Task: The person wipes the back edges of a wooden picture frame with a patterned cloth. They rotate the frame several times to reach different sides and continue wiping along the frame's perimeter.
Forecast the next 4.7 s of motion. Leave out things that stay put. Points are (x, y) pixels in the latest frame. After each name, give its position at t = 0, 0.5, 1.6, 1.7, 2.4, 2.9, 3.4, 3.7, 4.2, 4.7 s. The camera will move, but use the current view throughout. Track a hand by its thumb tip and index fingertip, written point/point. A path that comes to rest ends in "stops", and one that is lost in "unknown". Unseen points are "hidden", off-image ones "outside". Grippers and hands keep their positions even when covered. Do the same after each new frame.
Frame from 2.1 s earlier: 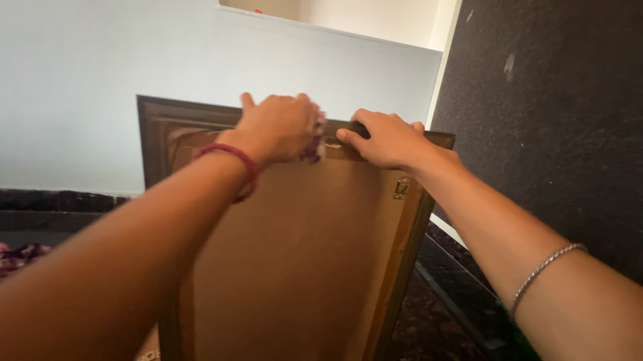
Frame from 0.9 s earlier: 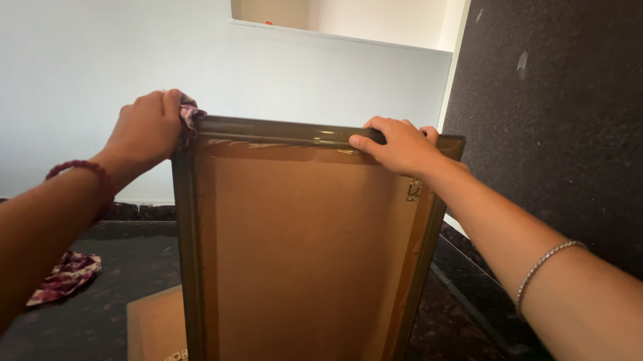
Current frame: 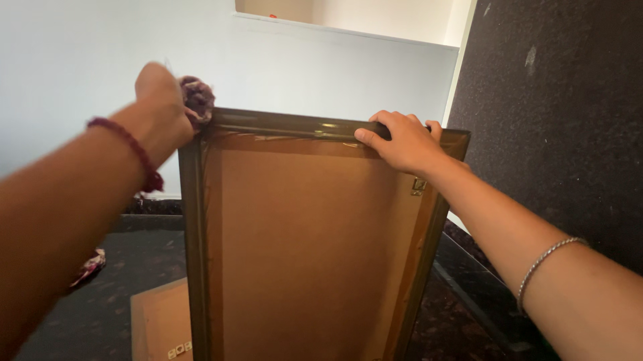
small pink and purple patterned cloth: (196, 102) (189, 179) (290, 119) (262, 104) (285, 115) (303, 124) (354, 121) (380, 120) (453, 119) (314, 108)
left hand: (206, 123)/(205, 120) (216, 108)/(215, 102) (276, 102)/(274, 103) (255, 93)/(244, 95) (321, 103)/(303, 108) (313, 47)/(297, 32) (308, 66)/(291, 45) (306, 116)/(298, 120) (301, 122)/(300, 114) (296, 134)/(297, 104)
right hand: (359, 136)/(372, 128) (358, 135)/(372, 127) (356, 134)/(368, 130) (356, 134)/(368, 130) (354, 132)/(367, 127) (280, 139)/(287, 103) (310, 125)/(304, 121) (381, 130)/(378, 124) (456, 120)/(455, 126) (310, 114)/(325, 116)

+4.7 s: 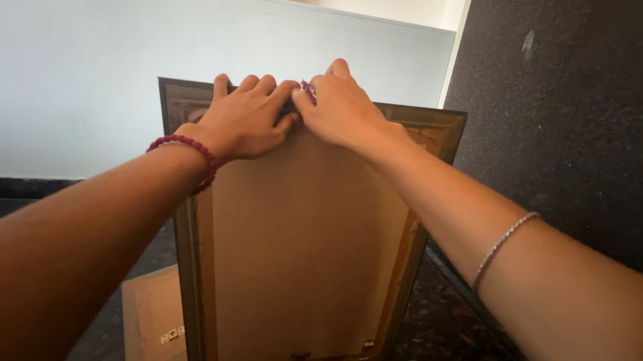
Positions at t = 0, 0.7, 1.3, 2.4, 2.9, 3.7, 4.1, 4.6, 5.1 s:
large wooden picture frame: (301, 239) (305, 243) (320, 239) (389, 210) (385, 203) (349, 206) (350, 233) (307, 268) (298, 296)
small pink and purple patterned cloth: (307, 91) (312, 90) (343, 88) (421, 48) (445, 43) (504, 68) (520, 122) (481, 203) (482, 236)
left hand: (289, 118)/(290, 87) (232, 100)/(159, 60) (264, 90)/(211, 66) (335, 144)/(319, 155) (288, 198)/(279, 200) (288, 153)/(277, 157) (261, 184)/(247, 179) (256, 193)/(244, 178) (272, 212)/(259, 207)
right hand: (303, 97)/(319, 100) (310, 94)/(324, 100) (339, 86)/(352, 99) (369, 70)/(410, 34) (389, 58)/(421, 35) (461, 61)/(478, 58) (484, 108)/(492, 113) (456, 182)/(456, 185) (460, 228)/(464, 220)

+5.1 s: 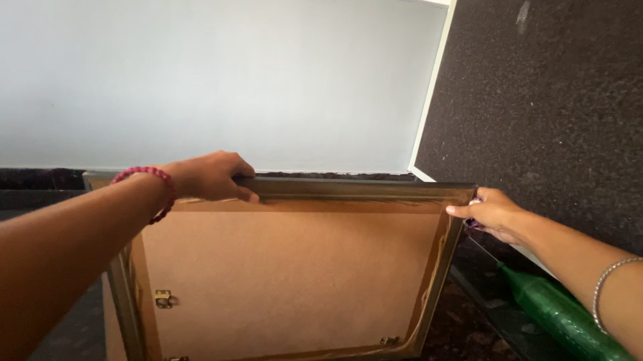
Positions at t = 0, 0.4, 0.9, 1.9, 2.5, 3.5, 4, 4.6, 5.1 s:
small pink and purple patterned cloth: (473, 216) (472, 199) (359, 169) (436, 171) (410, 184) (334, 188) (440, 187) (306, 186) (405, 180)
left hand: (256, 199)/(242, 194) (255, 195)/(246, 178) (247, 202)/(244, 185) (242, 199)/(238, 181) (214, 207)/(239, 177) (230, 199)/(230, 183) (226, 194)/(229, 182) stops
right hand: (451, 209)/(455, 201) (461, 192)/(465, 184) (350, 174)/(352, 174) (437, 177)/(433, 177) (398, 207)/(403, 185) (317, 177)/(315, 182) (429, 178)/(426, 180) (295, 165)/(295, 183) (401, 173)/(401, 178)

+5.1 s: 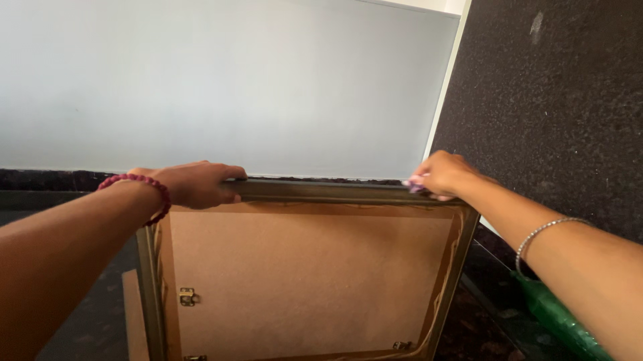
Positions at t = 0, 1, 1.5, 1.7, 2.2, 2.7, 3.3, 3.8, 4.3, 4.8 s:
small pink and purple patterned cloth: (417, 186) (331, 186) (458, 185) (436, 188) (280, 177) (258, 177) (256, 181) (334, 177) (161, 174) (297, 176)
left hand: (238, 199)/(243, 181) (237, 197)/(241, 180) (239, 198)/(243, 183) (230, 193)/(238, 187) (286, 182)/(273, 175) (261, 176)/(243, 182) (260, 174)/(249, 189) (336, 186)/(333, 185) (166, 175)/(161, 189) (287, 185)/(291, 188)
right hand: (413, 179)/(413, 183) (332, 179)/(327, 176) (465, 181)/(462, 181) (432, 183)/(440, 193) (278, 166)/(277, 167) (381, 216)/(387, 201) (381, 220)/(386, 193) (374, 222)/(368, 196) (372, 219)/(369, 204) (375, 217)/(368, 190)

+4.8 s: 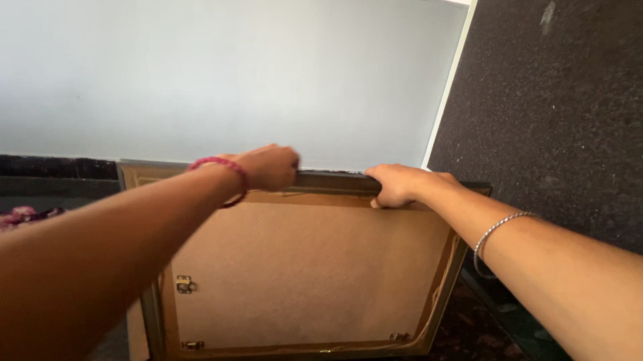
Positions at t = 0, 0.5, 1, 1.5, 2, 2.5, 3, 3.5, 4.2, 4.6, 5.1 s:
small pink and purple patterned cloth: (295, 163) (304, 169) (178, 160) (223, 176) (334, 172) (235, 165) (209, 133) (250, 138) (191, 149) (261, 161) (315, 169)
left hand: (286, 172)/(290, 176) (306, 169)/(302, 167) (178, 167)/(175, 163) (252, 167)/(240, 171) (337, 173)/(331, 174) (238, 155)/(228, 167) (199, 91)/(196, 109) (260, 136)/(235, 124) (198, 153)/(187, 169) (281, 165)/(261, 177) (306, 173)/(299, 174)
right hand: (374, 206)/(368, 179) (373, 206)/(367, 181) (370, 205)/(366, 189) (371, 207)/(365, 180) (374, 207)/(367, 181) (372, 208)/(366, 191) (375, 212)/(366, 180) (375, 212)/(366, 193) (372, 207)/(362, 189) stops

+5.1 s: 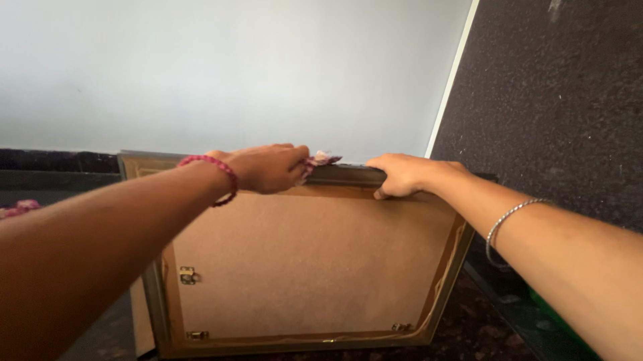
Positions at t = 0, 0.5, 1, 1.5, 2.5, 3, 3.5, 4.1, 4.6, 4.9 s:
small pink and purple patterned cloth: (316, 162) (199, 156) (263, 162) (339, 168) (164, 155) (153, 146) (191, 153) (243, 162) hidden hidden
left hand: (308, 167)/(301, 167) (188, 157)/(178, 175) (257, 156)/(245, 148) (344, 169)/(335, 170) (161, 142)/(151, 168) (171, 149)/(153, 171) (172, 142)/(156, 164) (324, 166)/(303, 168) (193, 145)/(186, 162) (171, 146)/(160, 172)

